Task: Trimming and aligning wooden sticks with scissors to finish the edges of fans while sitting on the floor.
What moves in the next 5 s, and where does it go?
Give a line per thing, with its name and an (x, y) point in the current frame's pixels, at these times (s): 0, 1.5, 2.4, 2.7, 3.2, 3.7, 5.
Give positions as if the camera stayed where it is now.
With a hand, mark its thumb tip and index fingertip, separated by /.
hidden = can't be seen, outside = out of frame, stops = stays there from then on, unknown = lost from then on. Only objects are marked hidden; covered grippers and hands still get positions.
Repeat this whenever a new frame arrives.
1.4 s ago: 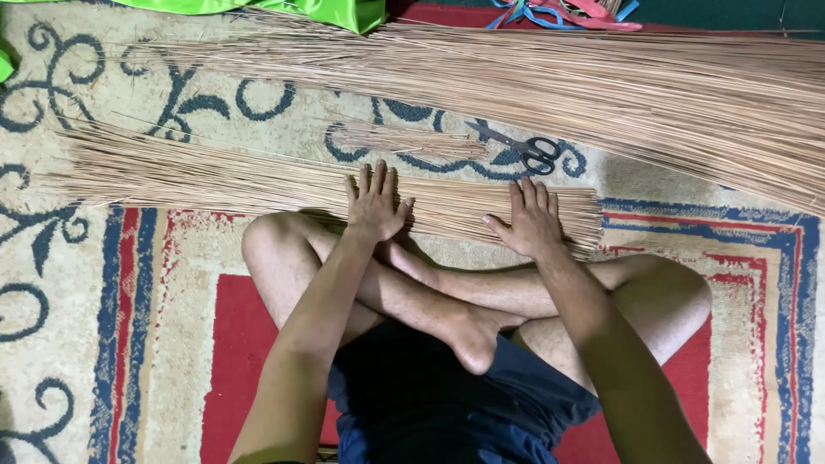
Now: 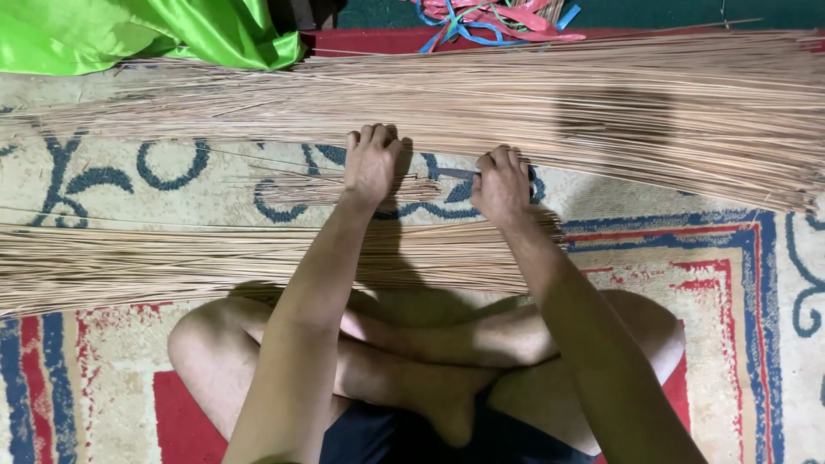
long thin wooden sticks (small bunch): hidden (413, 213) (314, 217) (274, 211) (285, 206) (283, 207) (308, 209)
left hand: (390, 154)/(394, 153) (386, 217)/(391, 214) (401, 219)/(404, 218) (360, 207)/(358, 207) (362, 208)/(361, 207) (366, 211)/(363, 209) (353, 211)/(361, 199)
right hand: (479, 178)/(482, 167) (465, 216)/(461, 211) (443, 212)/(442, 206) (531, 215)/(527, 210) (542, 217)/(534, 214) (537, 217)/(531, 210) (571, 194)/(559, 192)

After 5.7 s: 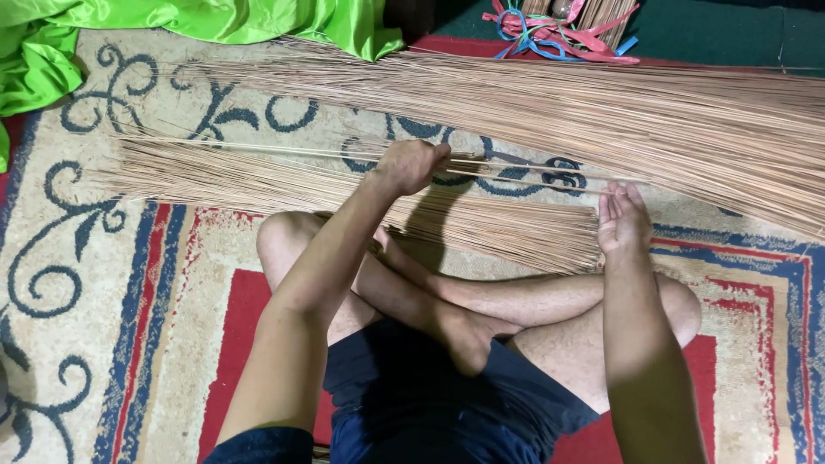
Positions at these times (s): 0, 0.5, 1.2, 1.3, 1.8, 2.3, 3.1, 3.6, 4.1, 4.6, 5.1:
long thin wooden sticks (small bunch): (380, 157) (375, 159) (365, 147) (363, 147) (349, 148) (349, 149) (376, 162) (388, 164) (428, 175) (458, 192) (505, 213)
left hand: (434, 161)/(443, 161) (444, 169)/(447, 167) (452, 165)/(441, 170) (451, 163)/(438, 171) (450, 165)/(441, 168) (447, 165)/(441, 168) (438, 171)/(435, 173) (462, 176)/(461, 181) (470, 185)/(465, 192) (472, 197)/(474, 200) (478, 210)/(474, 212)
right hand: (624, 189)/(630, 184) (638, 189)/(660, 186) (643, 203)/(642, 202) (642, 203)/(639, 199) (642, 203)/(647, 196) (643, 199)/(648, 195) (631, 193)/(655, 190) (534, 184)/(536, 164) (555, 207)/(549, 207) (524, 211)/(523, 211) (525, 222)/(524, 223)

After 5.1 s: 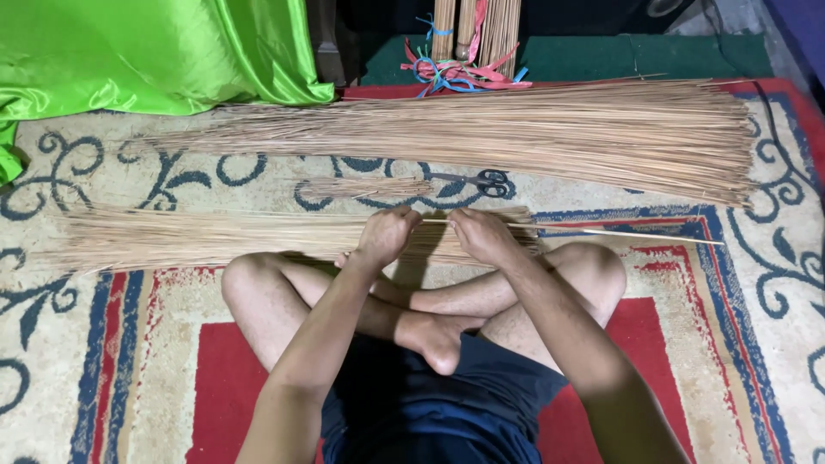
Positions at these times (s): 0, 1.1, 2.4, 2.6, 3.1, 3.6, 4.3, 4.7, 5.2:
black-handled scissors: (472, 180) (472, 180) (472, 180) (472, 180) (472, 180) (472, 180) (469, 176) (480, 166) (410, 148)
long thin wooden sticks (small bunch): (438, 220) (528, 237) (512, 224) (521, 232) (525, 235) (551, 222) (561, 213) (534, 210) (520, 213)
left hand: (415, 222)/(412, 225) (413, 233)/(411, 237) (397, 221)/(399, 220) (399, 227)/(402, 229) (424, 239)/(407, 231) (399, 204)/(406, 191) (374, 198)/(378, 187) (385, 189)/(391, 183) (393, 202)/(398, 192)
right hand: (456, 225)/(456, 227) (462, 238)/(456, 239) (430, 221)/(424, 225) (424, 230)/(421, 230) (426, 221)/(422, 225) (421, 209)/(421, 220) (494, 186)/(495, 176) (502, 184)/(510, 175) (418, 166)/(437, 155)

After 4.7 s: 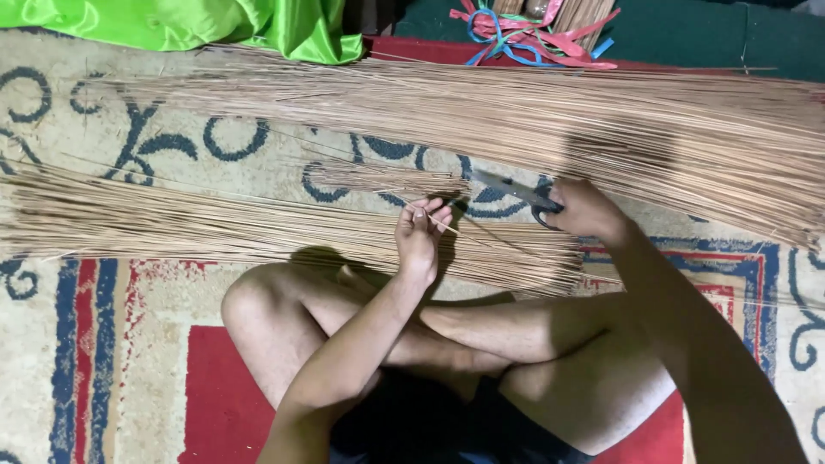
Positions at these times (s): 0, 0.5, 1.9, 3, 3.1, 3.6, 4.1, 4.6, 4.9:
black-handled scissors: (530, 196) (478, 195) (453, 200) (448, 199) (446, 199) (445, 201) (441, 202) (526, 205) (515, 208)
long thin wooden sticks (small bunch): (593, 278) (576, 278) (582, 297) (579, 300) (577, 299) (578, 299) (566, 297) (603, 309) (584, 303)
left hand: (415, 208)/(423, 201) (419, 218)/(427, 208) (429, 227)/(437, 212) (425, 225)/(434, 210) (425, 225)/(434, 210) (423, 227)/(434, 214) (418, 227)/(428, 216) (410, 227)/(419, 217) (403, 228)/(411, 219)
right hand: (550, 221)/(560, 209) (479, 219)/(500, 201) (471, 215)/(492, 200) (470, 211)/(482, 204) (466, 212)/(483, 201) (458, 218)/(473, 199) (457, 221)/(464, 196) (546, 228)/(551, 221) (543, 227)/(545, 211)

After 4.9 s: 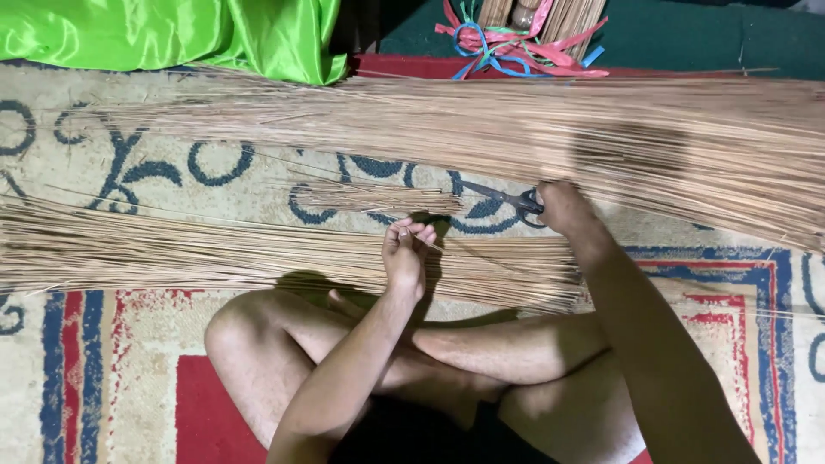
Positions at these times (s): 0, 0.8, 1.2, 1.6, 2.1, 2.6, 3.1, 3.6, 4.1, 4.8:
long thin wooden sticks (small bunch): (586, 291) (595, 254) (610, 261) (615, 261) (622, 263) (620, 261) (617, 260) (622, 264) (635, 271) (555, 229)
left hand: (401, 228)/(408, 219) (355, 185)/(320, 181) (368, 151)/(370, 151) (368, 150)/(366, 152) (364, 156)/(362, 157) (361, 157)/(358, 148) (359, 153)/(360, 150) (377, 186)/(374, 188) (429, 250)/(438, 231) (403, 243)/(412, 234)
right hand: (542, 219)/(544, 202) (462, 232)/(464, 237) (459, 232)/(458, 236) (454, 233)/(455, 238) (458, 234)/(458, 239) (458, 236)/(458, 242) (454, 237)/(455, 242) (457, 236)/(454, 236) (464, 245)/(457, 243) (435, 234)/(434, 234)

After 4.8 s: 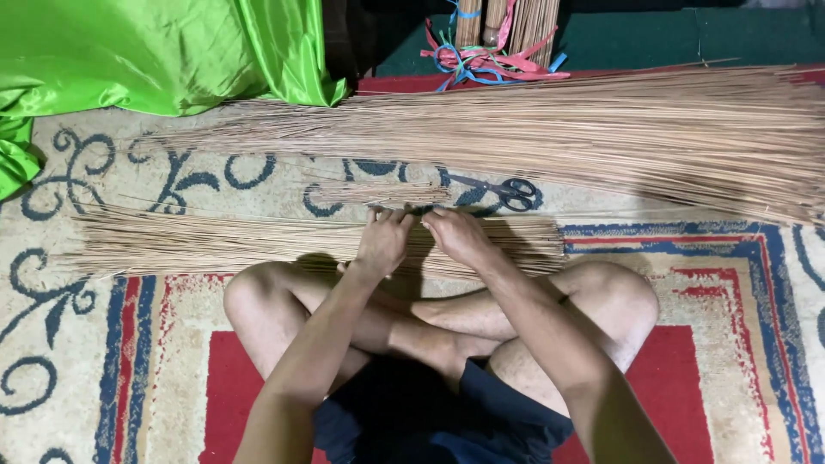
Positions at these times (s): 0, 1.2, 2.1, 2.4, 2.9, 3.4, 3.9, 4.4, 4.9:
long thin wooden sticks (small bunch): (541, 217) (381, 214) (335, 215) stops
left hand: (398, 233)/(406, 225) (373, 227)/(377, 223) (359, 227)/(358, 225) (363, 231)/(366, 227) (360, 233)/(361, 226) (358, 232)/(360, 226) (360, 232)/(361, 227) (363, 232)/(363, 228) (364, 224)/(365, 223)
right hand: (429, 226)/(430, 227) (453, 224)/(448, 221) (548, 229)/(536, 229) (554, 234)/(547, 233) (546, 236)/(545, 234) (540, 237)/(535, 225) (540, 234)/(537, 228) (551, 232)/(551, 229) (555, 232)/(556, 233)

